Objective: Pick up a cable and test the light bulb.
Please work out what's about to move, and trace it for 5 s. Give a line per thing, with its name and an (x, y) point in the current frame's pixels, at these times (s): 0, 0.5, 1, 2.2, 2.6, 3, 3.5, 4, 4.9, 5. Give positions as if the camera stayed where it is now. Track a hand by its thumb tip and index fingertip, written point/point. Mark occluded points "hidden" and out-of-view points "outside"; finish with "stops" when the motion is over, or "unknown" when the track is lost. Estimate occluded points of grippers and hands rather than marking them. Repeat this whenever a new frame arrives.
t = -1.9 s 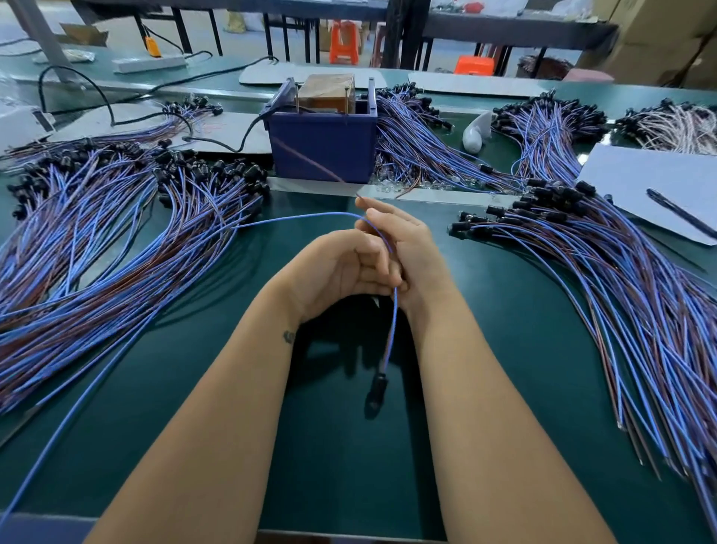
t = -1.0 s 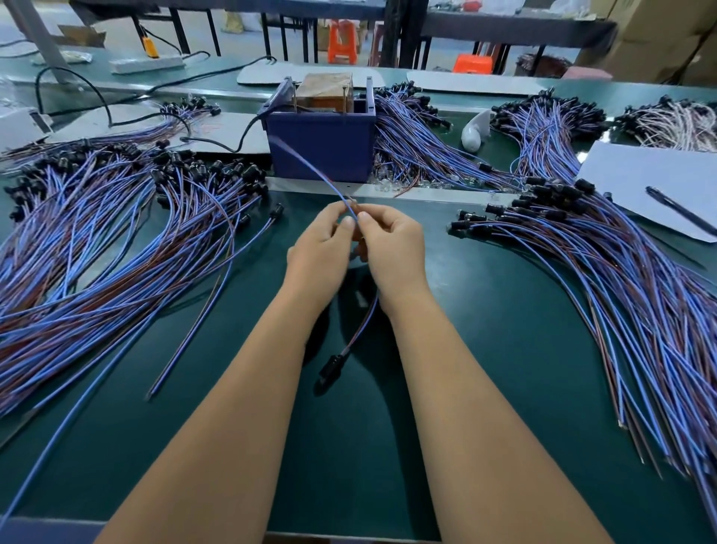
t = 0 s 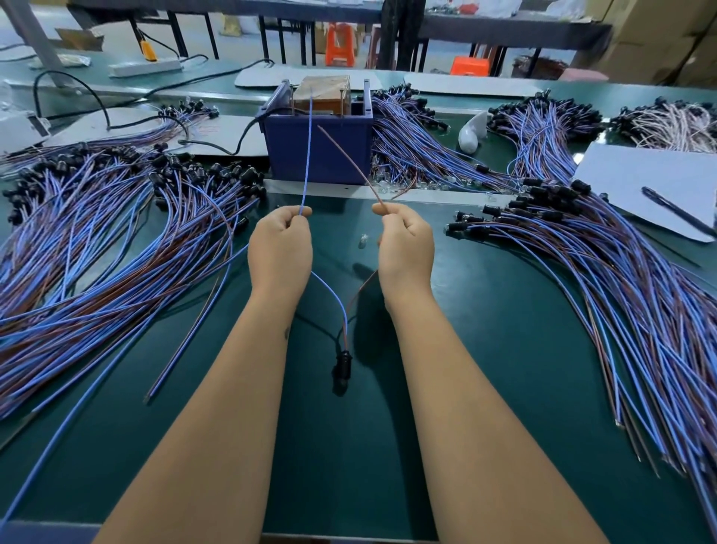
blue and brown cable with bulb: (320, 279) (317, 274) (313, 265) (308, 257) (305, 257) (293, 251) stops
left hand: (293, 226)/(313, 209) (289, 223)/(305, 211) (282, 217)/(298, 202) (279, 216)/(294, 200) (275, 210)/(291, 195) (263, 209)/(275, 193) stops
right hand: (391, 227)/(373, 209) (394, 221)/(384, 202) (392, 211)/(383, 189) (393, 211)/(388, 191) (392, 211)/(387, 191) (392, 211)/(387, 191) (399, 211)/(396, 192) stops

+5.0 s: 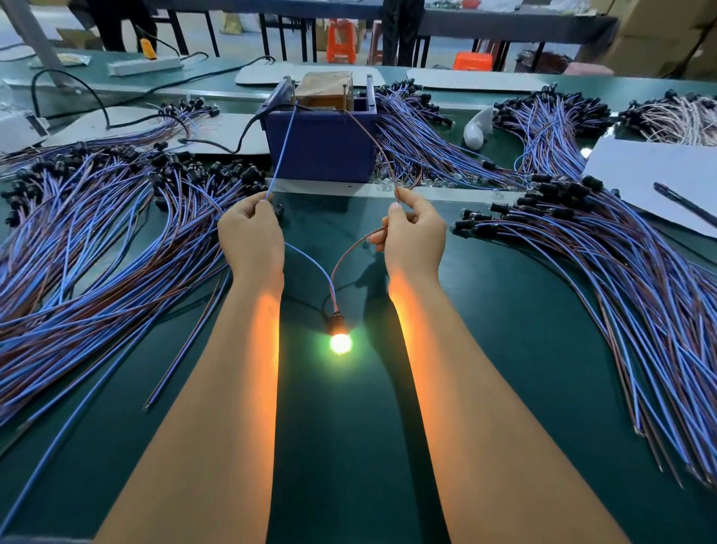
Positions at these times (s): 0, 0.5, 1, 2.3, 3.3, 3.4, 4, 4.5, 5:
blue and brown cable with bulb: (295, 249) (337, 210) (323, 219) (544, 327) hidden hidden hidden hidden hidden
blue and brown cable with bulb: hidden hidden hidden (231, 263) (234, 252) (238, 252) (339, 206) (356, 218) (346, 218)
left hand: (263, 208)/(275, 190) (333, 212)/(344, 201) (301, 191)/(308, 194) (401, 281)/(436, 278) (294, 238)/(279, 219) (294, 237)/(288, 217) (373, 214)/(391, 251) (321, 207)/(341, 215) (326, 213)/(343, 217)
right hand: (401, 209)/(398, 188) (341, 214)/(334, 207) (320, 243)/(324, 269) (531, 248)/(500, 241) (342, 237)/(324, 240) (341, 235)/(324, 237) (368, 208)/(342, 214) (353, 221)/(346, 219) (348, 226)/(339, 229)

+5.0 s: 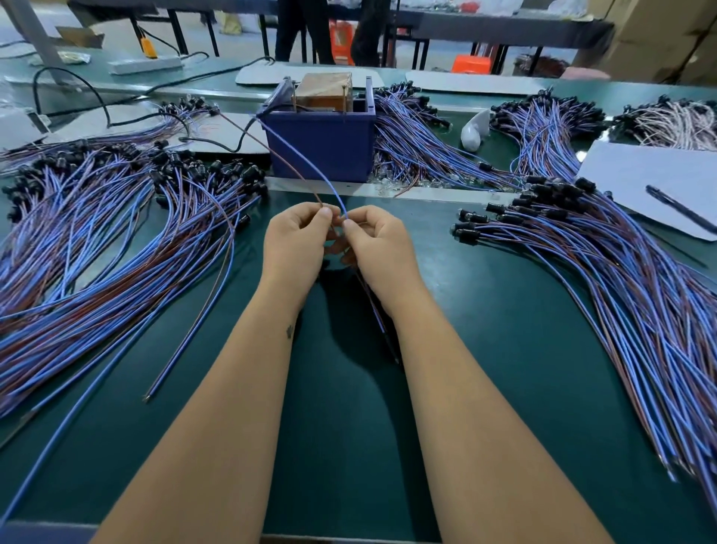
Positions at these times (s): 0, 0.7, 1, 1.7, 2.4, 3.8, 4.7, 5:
blue and brown cable with bulb: (344, 215) (372, 247) (369, 244) (367, 246) (367, 249) (337, 229) (560, 317) (590, 293)
left hand: (324, 212)/(341, 215) (297, 217)/(315, 204) (286, 215)/(302, 198) (273, 212)/(289, 195) (272, 216)/(289, 200) (348, 225)/(363, 242) (413, 303)/(454, 301) (395, 262)/(427, 258)
right hand: (346, 224)/(337, 227) (378, 221)/(369, 212) (373, 225)/(362, 214) (370, 230)/(357, 223) (368, 230)/(356, 226) (427, 205)/(411, 200) (543, 246)/(509, 236) (502, 236)/(499, 223)

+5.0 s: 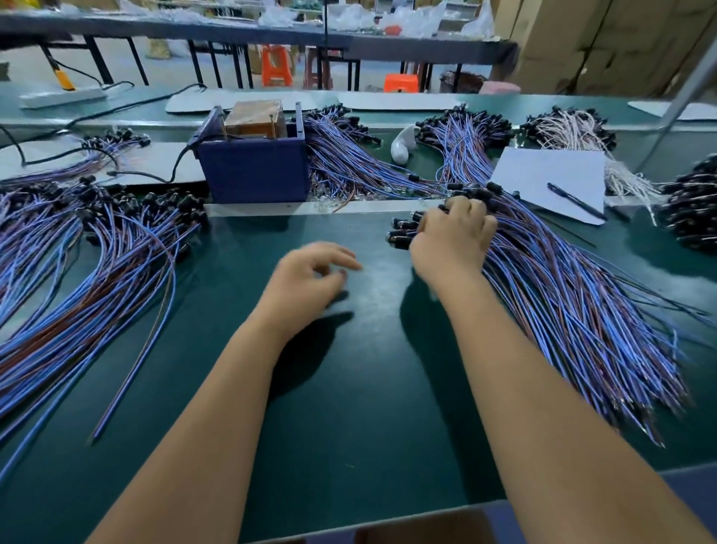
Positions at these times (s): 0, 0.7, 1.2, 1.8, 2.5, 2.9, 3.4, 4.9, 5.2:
blue and brown cable with bulb: hidden hidden (152, 304) (182, 276) (291, 232) (314, 228) (300, 236) (297, 230) (293, 230)
left hand: (334, 274)/(361, 267) (236, 261)/(210, 255) (208, 254)/(192, 248) (242, 207)/(252, 216) (343, 300)/(328, 291) (306, 241)/(313, 255) (286, 230)/(296, 236) (223, 227)/(234, 229) (222, 230)/(233, 232)
right hand: (428, 239)/(425, 228) (286, 262)/(278, 264) (288, 259)/(275, 265) (323, 227)/(303, 227) (311, 223)/(294, 226) (316, 231)/(310, 220) (303, 242)/(297, 226) (302, 233)/(289, 236) (298, 235)/(284, 237)

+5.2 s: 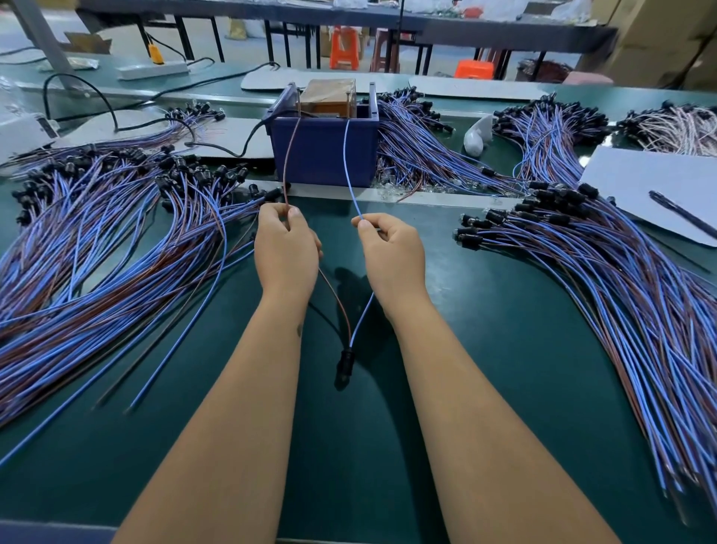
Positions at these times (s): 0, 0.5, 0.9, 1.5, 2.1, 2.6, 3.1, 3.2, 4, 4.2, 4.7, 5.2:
blue and brown cable with bulb: (360, 215) (359, 215) (357, 215) (358, 212) (362, 212) (361, 213) (359, 212) (360, 213) (357, 214) (342, 224) (328, 203) (384, 245)
left hand: (289, 208)/(300, 212) (289, 208)/(300, 209) (292, 205)/(301, 208) (290, 205)/(298, 207) (291, 204)/(300, 206) (291, 202)/(302, 204) (293, 201)/(301, 203) (293, 201)/(301, 201) (312, 200)/(320, 203) (334, 211)/(346, 213) (284, 189)/(300, 194) (399, 249)/(402, 263)
right hand: (364, 221)/(350, 222) (364, 221)/(349, 221) (362, 221)/(348, 221) (362, 218)/(348, 217) (366, 217)/(353, 218) (366, 218)/(351, 218) (364, 218)/(349, 215) (365, 218)/(350, 216) (360, 217)/(346, 217) (344, 224)/(333, 229) (357, 223)/(352, 242) (439, 216)/(428, 198)

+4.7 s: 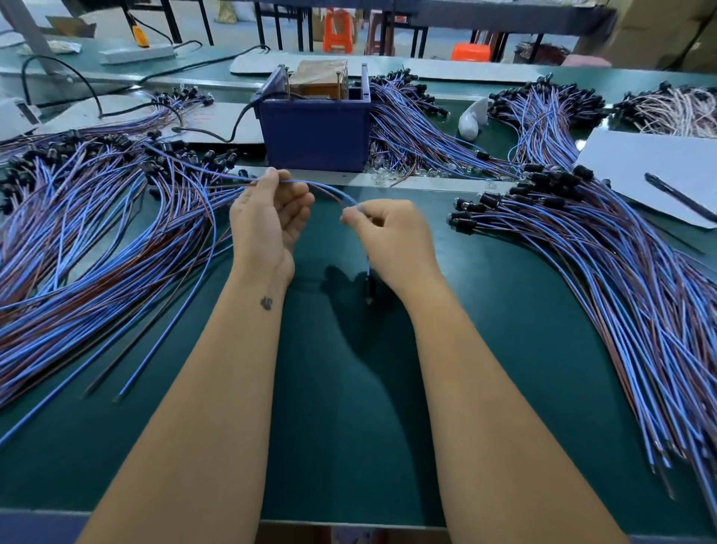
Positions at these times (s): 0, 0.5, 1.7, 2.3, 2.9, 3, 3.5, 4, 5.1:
blue and brown cable with bulb: (319, 186) (377, 229) hidden hidden hidden hidden hidden hidden hidden
blue and brown cable with bulb: hidden hidden (214, 254) (255, 235) (339, 200) (370, 189) (342, 218) (330, 211) (384, 228)
left hand: (274, 172)/(290, 177) (392, 233)/(395, 247) (276, 230)/(260, 206) (336, 197)/(350, 177) (402, 251)/(385, 298) (386, 228)/(376, 265) (334, 199)/(337, 195) (327, 189)/(329, 178) (282, 195)/(302, 182)
right hand: (349, 206)/(345, 226) (432, 199)/(422, 181) (330, 234)/(316, 233) (351, 197)/(328, 203) (376, 196)/(366, 195) (380, 192)/(372, 188) (332, 229)/(333, 217) (330, 215)/(333, 213) (382, 193)/(366, 194)

